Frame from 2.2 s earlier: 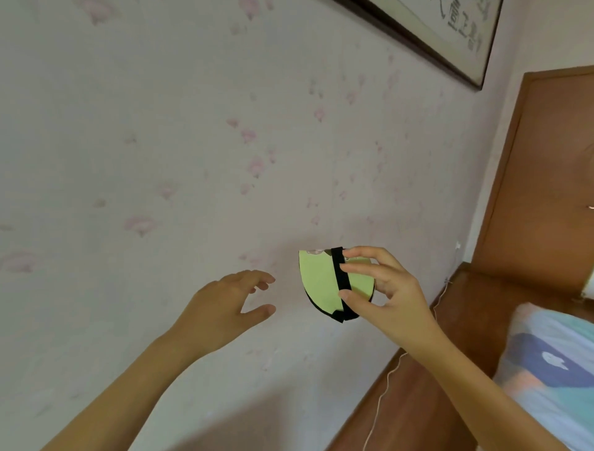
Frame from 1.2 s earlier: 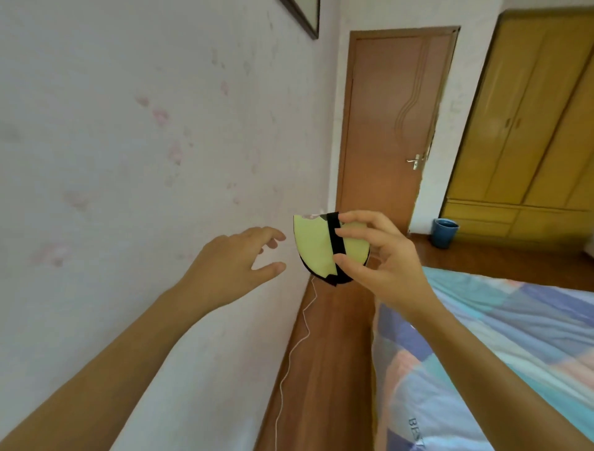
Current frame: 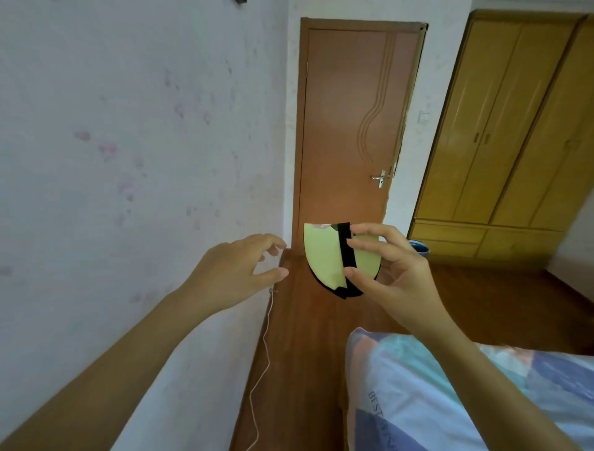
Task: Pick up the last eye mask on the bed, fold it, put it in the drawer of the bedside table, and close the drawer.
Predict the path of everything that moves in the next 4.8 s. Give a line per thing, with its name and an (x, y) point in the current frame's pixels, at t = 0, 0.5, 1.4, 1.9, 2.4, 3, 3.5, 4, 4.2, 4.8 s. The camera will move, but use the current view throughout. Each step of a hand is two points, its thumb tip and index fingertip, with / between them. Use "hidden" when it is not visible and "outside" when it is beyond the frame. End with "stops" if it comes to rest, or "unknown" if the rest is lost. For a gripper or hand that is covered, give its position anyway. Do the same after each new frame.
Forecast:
light green eye mask with black strap: (340, 259) (331, 202) (348, 163) (372, 154) (415, 155) (469, 162) (537, 170) outside outside outside
left hand: (290, 267)/(289, 242) (304, 211)/(303, 198) (331, 169)/(332, 162) (359, 157)/(360, 151) (404, 154)/(408, 150) (457, 162)/(463, 159) (527, 165)/(534, 163) (580, 177)/(588, 176) outside outside
right hand: (346, 271)/(346, 243) (335, 208)/(335, 193) (350, 165)/(351, 158) (374, 155)/(376, 149) (416, 156)/(419, 150) (469, 162)/(473, 158) (538, 171)/(543, 165) (593, 183)/outside outside outside

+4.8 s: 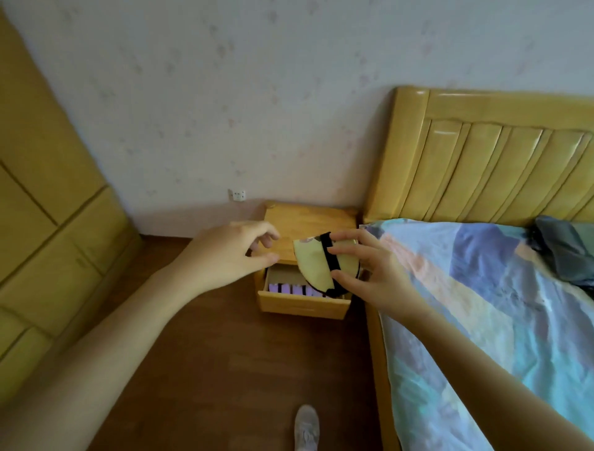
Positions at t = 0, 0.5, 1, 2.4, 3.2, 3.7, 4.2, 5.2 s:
light green eye mask with black strap: (324, 264) (312, 254) (293, 261) (300, 279) (297, 267) (297, 267) hidden hidden
wooden bedside table drawer: (303, 301) (303, 301) (303, 301) (303, 301) (303, 301) (303, 301) (302, 286) (302, 274)
left hand: (282, 255)/(284, 236) (290, 246)/(288, 243) (286, 255)/(284, 257) (292, 280)/(291, 281) (295, 282)/(291, 274) (287, 292)/(296, 270) (290, 278)/(292, 255) (293, 260)/(293, 260)
right hand: (334, 271)/(329, 250) (319, 259)/(313, 249) (297, 266)/(294, 257) (298, 281)/(302, 283) (297, 283)/(296, 276) (303, 299)/(299, 277) (307, 287)/(306, 259) (306, 254)/(305, 257)

